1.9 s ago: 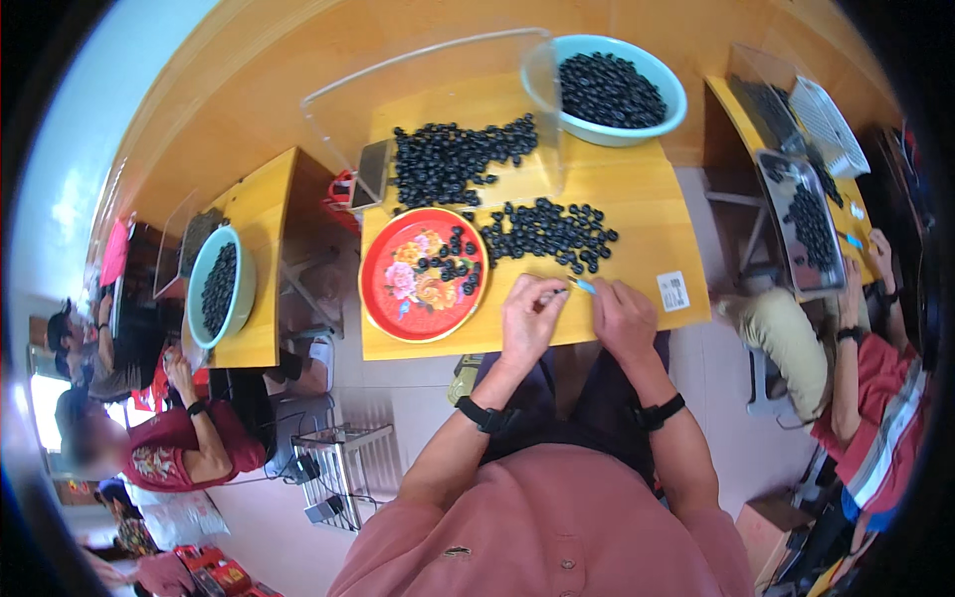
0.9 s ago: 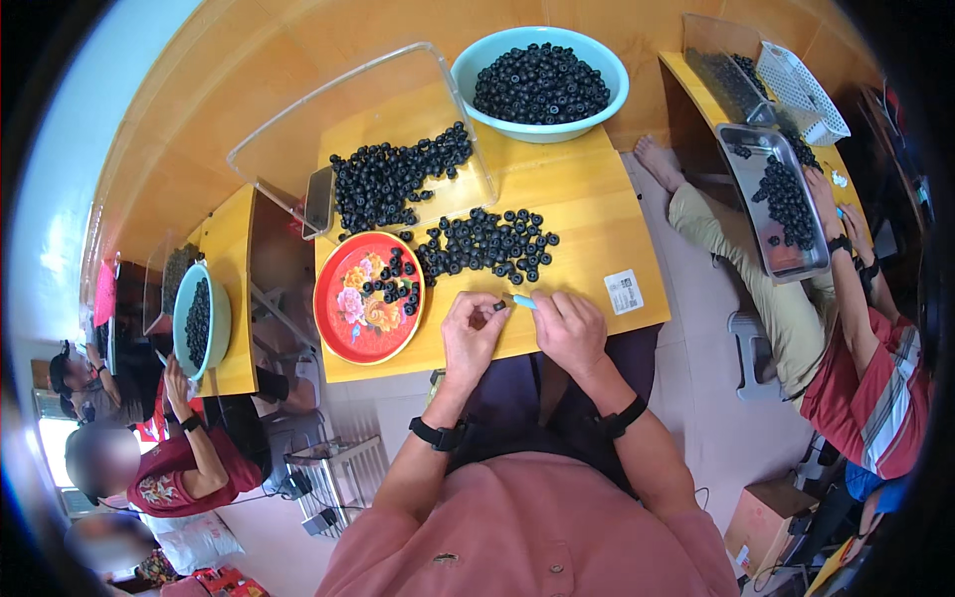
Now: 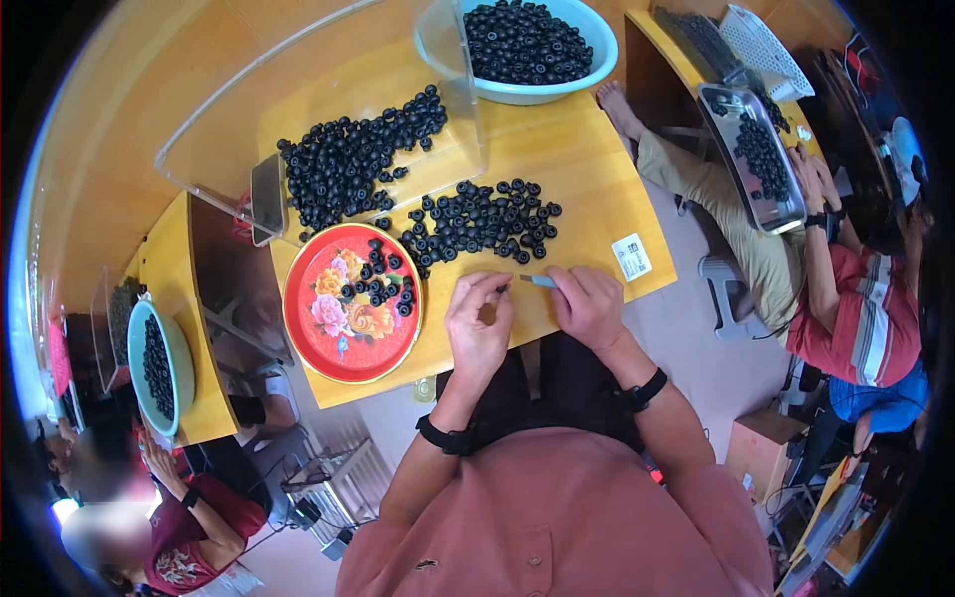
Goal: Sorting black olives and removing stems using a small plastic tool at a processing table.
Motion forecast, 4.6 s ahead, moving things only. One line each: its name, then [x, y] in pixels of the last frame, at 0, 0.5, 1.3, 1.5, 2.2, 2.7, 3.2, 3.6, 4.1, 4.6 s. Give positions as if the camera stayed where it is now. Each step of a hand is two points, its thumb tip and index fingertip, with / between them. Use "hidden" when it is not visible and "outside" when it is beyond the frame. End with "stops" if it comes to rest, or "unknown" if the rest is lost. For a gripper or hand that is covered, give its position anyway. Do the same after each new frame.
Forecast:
small light-blue knife: [542, 281] [532, 278] [523, 274] [530, 272] [535, 272] [534, 271] [525, 279] [526, 269] [534, 271] [552, 263]
black olive: [501, 288] [505, 282] [493, 280] [463, 289] hidden hidden hidden hidden hidden hidden
black olive: hidden hidden hidden hidden [490, 257] [499, 273] [504, 276] [498, 277] hidden hidden
left hand: [508, 294]/[508, 276] [510, 287]/[504, 271] [497, 288]/[487, 275] [466, 291]/[458, 282] [496, 263]/[487, 249] [504, 277]/[492, 265] [506, 283]/[496, 264] [505, 282]/[487, 266] [424, 293]/[418, 285] [522, 264]/[521, 252]

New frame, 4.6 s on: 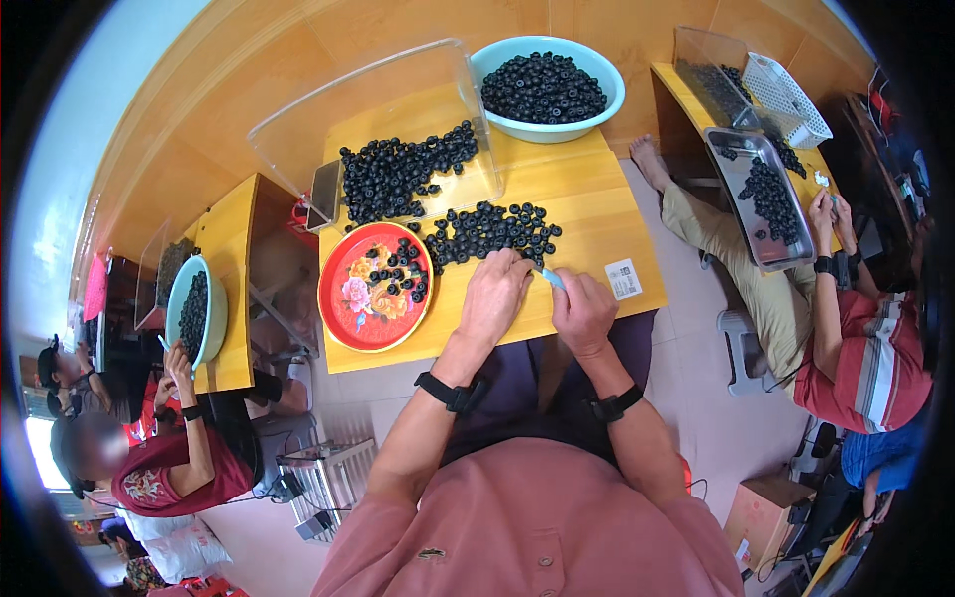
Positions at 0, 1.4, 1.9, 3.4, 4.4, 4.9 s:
small light-blue knife: [552, 278] [529, 290] [527, 288] [537, 282] stops
black olive: hidden hidden hidden [518, 256] [516, 284] [510, 285]
left hand: [528, 278]/[527, 266] [515, 292]/[506, 277] [512, 291]/[501, 288] [522, 265]/[514, 248] [520, 291]/[513, 272] [516, 289]/[501, 278]
right hand: [558, 281]/[559, 272] [544, 294]/[545, 288] [543, 292]/[545, 286] stops

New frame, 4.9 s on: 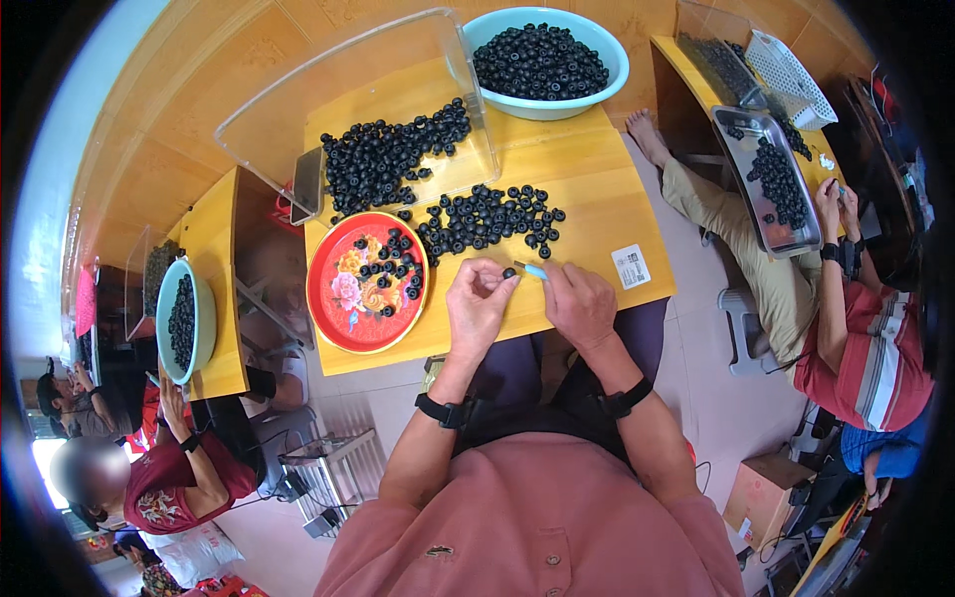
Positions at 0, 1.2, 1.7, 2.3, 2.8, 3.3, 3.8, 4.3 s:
black olive: [509, 273] [501, 275] [506, 270] [514, 272] [507, 272] [405, 275] hidden hidden
left hand: [515, 278]/[499, 267] [515, 277]/[503, 268] [512, 275]/[509, 261] [517, 280]/[509, 262] [512, 279]/[503, 263] [412, 277]/[409, 268] [534, 246]/[528, 232] [526, 245]/[520, 238]

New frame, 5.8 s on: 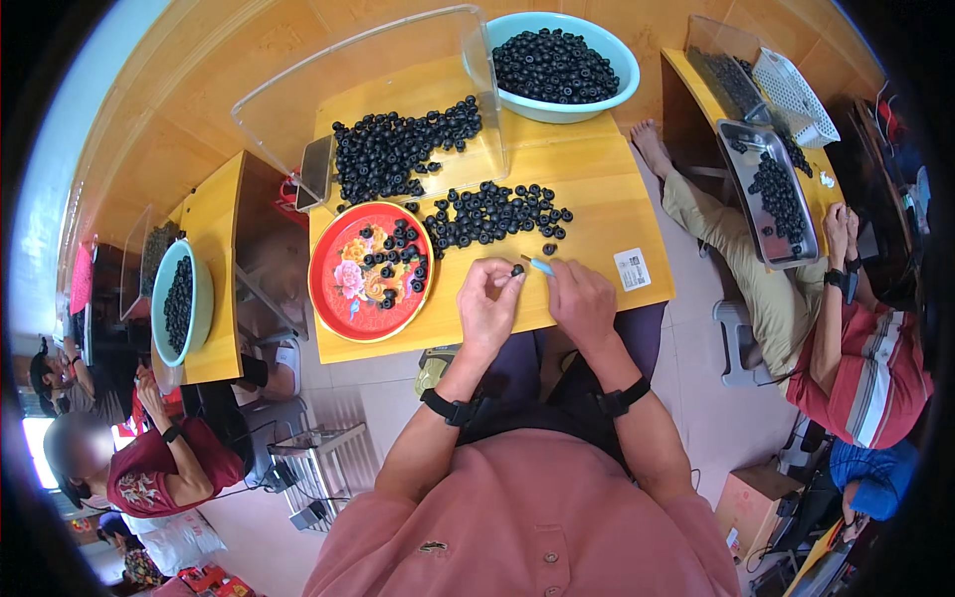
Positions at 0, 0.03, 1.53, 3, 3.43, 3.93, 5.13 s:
left hand: [519, 277]/[507, 265] [518, 277]/[506, 266] [539, 250]/[532, 231] [531, 276]/[526, 264] [527, 270]/[520, 262] [526, 276]/[519, 254] [526, 273]/[510, 257]

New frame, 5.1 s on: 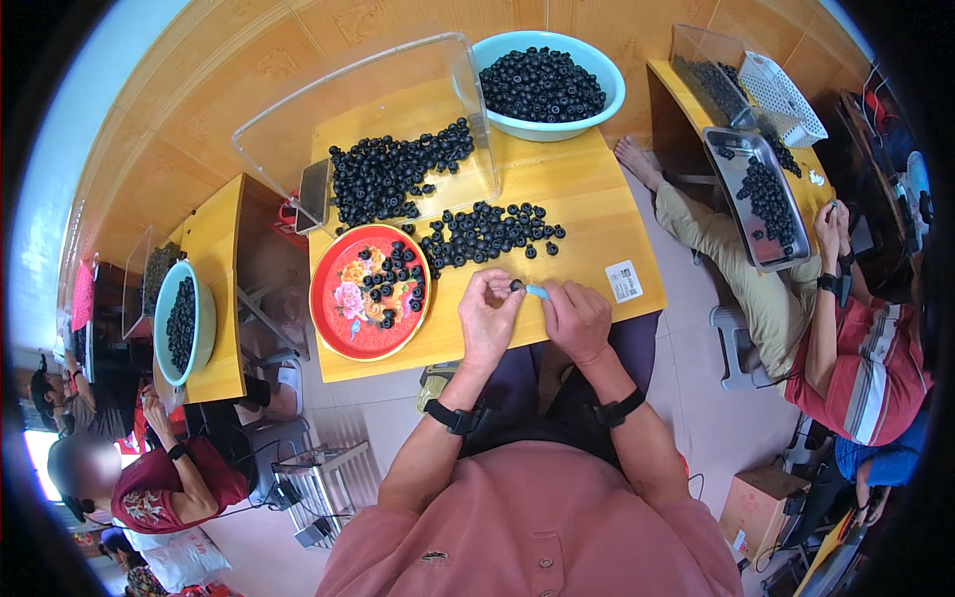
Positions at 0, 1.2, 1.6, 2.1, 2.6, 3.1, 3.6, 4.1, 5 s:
black olive: hidden hidden [527, 248] [506, 279] [516, 284] [516, 284] [509, 284] hidden hidden
left hand: [521, 290]/[505, 275] [476, 277]/[472, 266] [535, 257]/[516, 252] [513, 284]/[510, 270] [517, 291]/[513, 270] [518, 291]/[508, 273] [514, 289]/[509, 279] [402, 289]/[397, 275] [493, 281]/[485, 270]

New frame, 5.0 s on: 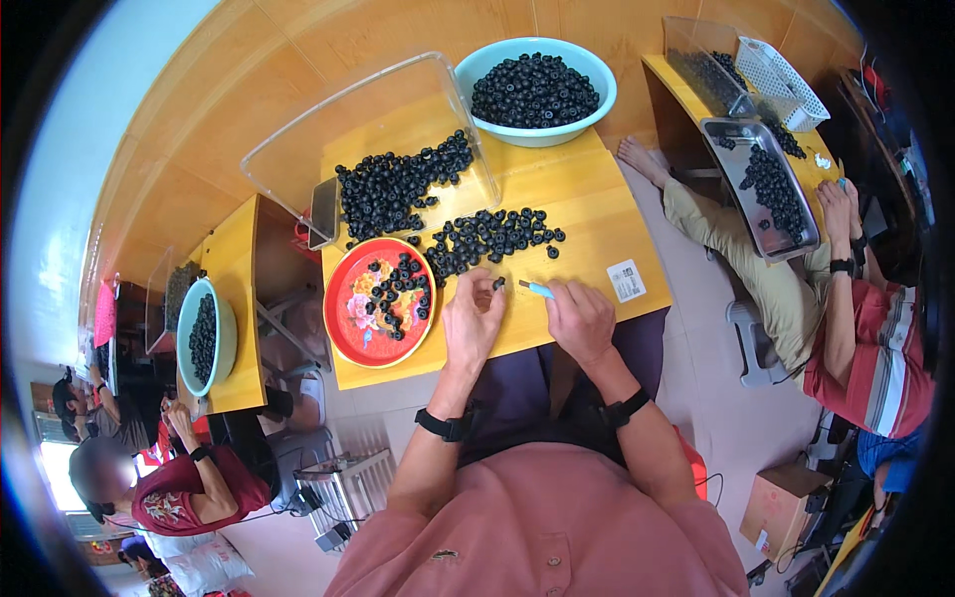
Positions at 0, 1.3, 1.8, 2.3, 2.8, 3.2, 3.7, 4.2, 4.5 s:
black olive: [498, 282] [515, 294] [514, 295] [511, 295] [419, 287] hidden hidden hidden hidden
black olive: hidden hidden hidden hidden hidden [496, 258] [508, 280] [518, 288] [518, 289]
left hand: [498, 287]/[490, 278] [518, 302]/[509, 283] [518, 302]/[505, 289] [517, 299]/[506, 292] [428, 294]/[421, 280] [496, 266]/[494, 253] [511, 286]/[503, 273] [521, 294]/[511, 276] [522, 296]/[511, 276]

